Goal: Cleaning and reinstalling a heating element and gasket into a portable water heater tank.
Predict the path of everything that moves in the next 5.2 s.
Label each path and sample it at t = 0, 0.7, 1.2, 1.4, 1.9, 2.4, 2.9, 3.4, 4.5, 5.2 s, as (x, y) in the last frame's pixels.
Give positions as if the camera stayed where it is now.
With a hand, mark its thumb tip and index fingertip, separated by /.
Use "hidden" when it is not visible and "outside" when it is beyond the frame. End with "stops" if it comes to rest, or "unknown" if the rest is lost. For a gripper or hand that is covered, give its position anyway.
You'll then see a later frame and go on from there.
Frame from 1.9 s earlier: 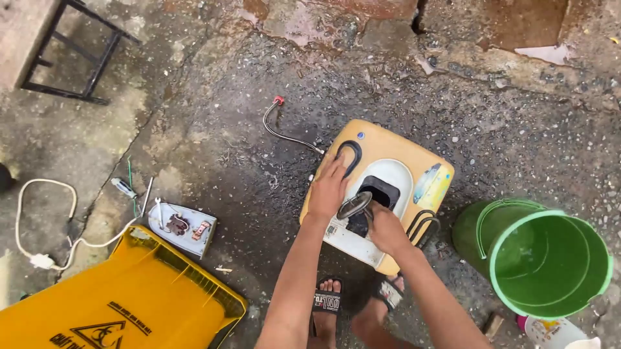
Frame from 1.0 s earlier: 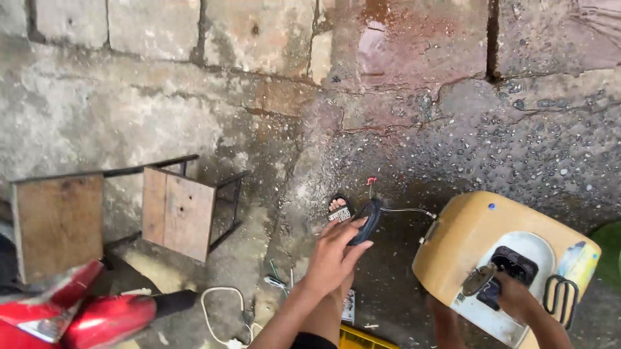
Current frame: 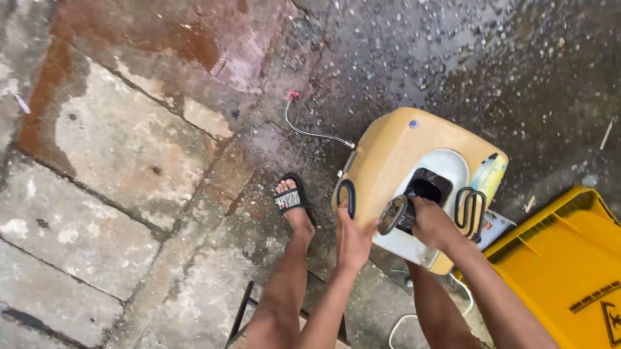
yellow and white water heater tank: (419, 189) (407, 209) (409, 224) (406, 230) stops
heating element with oval metal flange: (432, 214) (404, 238) (418, 259) (442, 329) (486, 314) (492, 302) (476, 300) (467, 309) (478, 303) (481, 313)
black rubber gasket ring: (345, 200) (343, 205) (383, 210) (406, 263) (429, 288) (452, 279) (442, 277) (424, 293) (434, 274) (429, 293)
left hand: (378, 221)/(344, 202) (354, 237)/(343, 220) (385, 233)/(372, 219) (398, 273)/(389, 265) (417, 292)/(421, 284) (447, 276)/(446, 262) (432, 273)/(428, 268) (430, 279)/(426, 281) (412, 263)/(425, 254) (431, 292)/(438, 286)
right hand: (419, 221)/(411, 200) (396, 244)/(387, 227) (411, 263)/(402, 236) (429, 325)/(439, 301) (490, 315)/(476, 290) (500, 297)/(490, 273) (481, 294)/(483, 270) (472, 302)/(471, 278) (461, 286)/(468, 279) (450, 291)/(464, 281)

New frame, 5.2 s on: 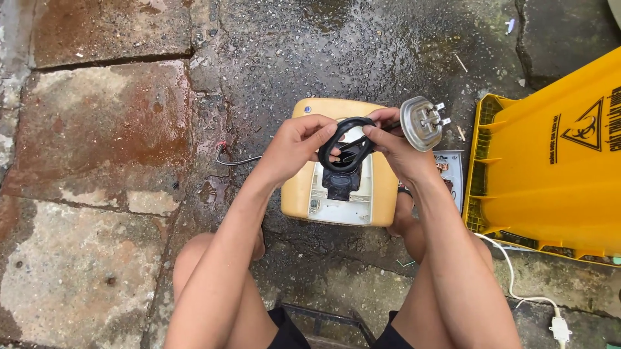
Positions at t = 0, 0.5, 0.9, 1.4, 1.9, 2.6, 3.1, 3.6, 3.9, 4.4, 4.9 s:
heating element with oval metal flange: (400, 131) (394, 136) (387, 141) (386, 135) (394, 141) (396, 136) (435, 131) (564, 217) (483, 254) (457, 242) (464, 256)
black rubber gasket ring: (347, 144) (344, 143) (341, 144) (343, 130) (335, 141) (318, 123) (368, 120) (528, 173) (468, 221) (439, 212) (439, 212)
left hand: (334, 127)/(344, 128) (332, 120)/(337, 113) (335, 129)/(342, 127) (339, 122)/(341, 122) (355, 133)/(358, 129) (359, 117)/(351, 116) (345, 126)/(344, 113) (303, 196)/(310, 169) (339, 213)/(324, 159) stops
right hand: (359, 127)/(365, 115) (370, 123)/(359, 121) (360, 129)/(352, 126) (354, 129)/(352, 123) (363, 133)/(365, 130) (377, 142)/(374, 128) (426, 123)/(429, 115) (539, 189)/(542, 189) (486, 233)/(485, 235) (455, 226)/(456, 226) (462, 241)/(471, 245)

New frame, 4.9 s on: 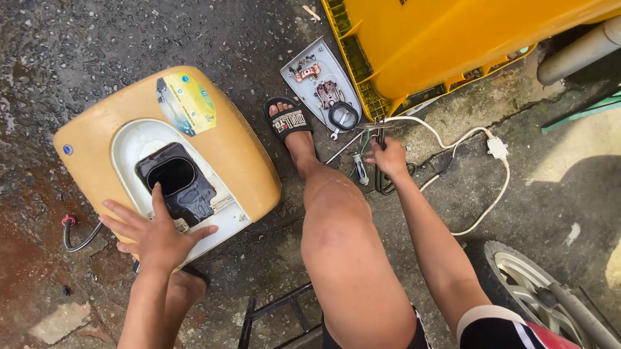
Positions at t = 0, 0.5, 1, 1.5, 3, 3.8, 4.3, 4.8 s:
yellow and white water heater tank: (169, 168) (169, 168) (169, 168) (169, 168) (177, 176) (120, 212) (120, 209) (116, 228)
heating element with oval metal flange: (382, 155) (372, 129) (338, 95) (334, 90) (321, 90) stops
left hand: (219, 230)/(155, 186) (217, 231)/(160, 186) (220, 230)/(158, 186) (220, 230)/(160, 188) (143, 195)/(98, 196) (56, 253)/(31, 244) (45, 265)/(24, 255) (43, 281)/(33, 268)
right hand: (371, 143)/(383, 138) (360, 121)/(365, 120) (347, 89)/(350, 88) (347, 94)/(345, 99) (221, 205)/(256, 137) (133, 279)/(141, 203) (183, 186)/(215, 163) (157, 203)/(185, 181)

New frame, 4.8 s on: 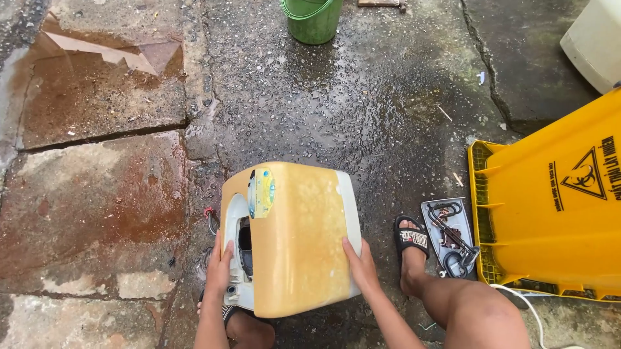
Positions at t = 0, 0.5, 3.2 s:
yellow and white water heater tank: (289, 238) (258, 261) (290, 250)
left hand: (230, 242)/(218, 230) (207, 267)/(205, 263) (223, 281)/(231, 289)
right hand: (345, 239)/(351, 236) (286, 265)/(326, 234) (309, 212)/(331, 214)

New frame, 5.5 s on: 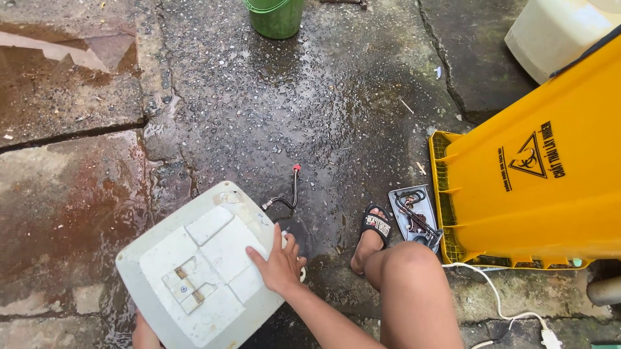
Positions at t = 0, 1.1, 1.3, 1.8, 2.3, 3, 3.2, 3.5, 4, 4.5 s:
yellow and white water heater tank: (204, 269) (204, 276) (187, 279) (173, 288) (166, 297) (164, 302) (165, 303) (166, 304) (170, 297) (173, 295)
left hand: (129, 308)/(146, 321) (148, 292)/(119, 305) (124, 307)/(106, 317) (92, 322)/(94, 338) (80, 345)/outside outside outside outside (86, 345)/(109, 344) (88, 347)/(100, 345)
right hand: (248, 247)/(277, 224) (256, 245)/(274, 226) (232, 266)/(256, 236) (212, 284)/(220, 257) (179, 302)/(187, 293) (185, 296)/(192, 292) (183, 294)/(192, 292) (187, 292)/(198, 293) (214, 265)/(222, 272) (216, 262)/(223, 268)

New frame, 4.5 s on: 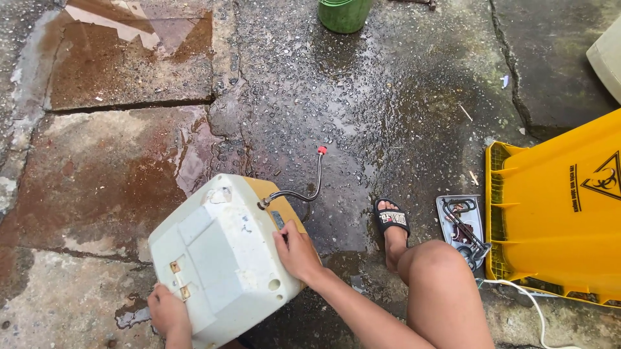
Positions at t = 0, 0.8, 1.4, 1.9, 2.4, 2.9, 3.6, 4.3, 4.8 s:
yellow and white water heater tank: (230, 258) (222, 262) (225, 263) (221, 263) (219, 263) (224, 262) (227, 265) (241, 283) (236, 275)
left hand: (154, 289)/(161, 291) (145, 300)/(167, 307) (151, 295)/(170, 303) (139, 294)/(162, 302) (141, 300)/(162, 310) (155, 305)/(177, 310) (159, 311)/(161, 311) (168, 325)/(186, 325) (168, 319)/(178, 325)
right hand: (274, 234)/(280, 241) (256, 244)/(264, 247) (268, 238)/(273, 243) (255, 255)/(264, 257) (245, 248)/(256, 253) (253, 239)/(258, 243) (270, 250)/(279, 258) (279, 269)/(290, 276) (271, 248)/(281, 254)

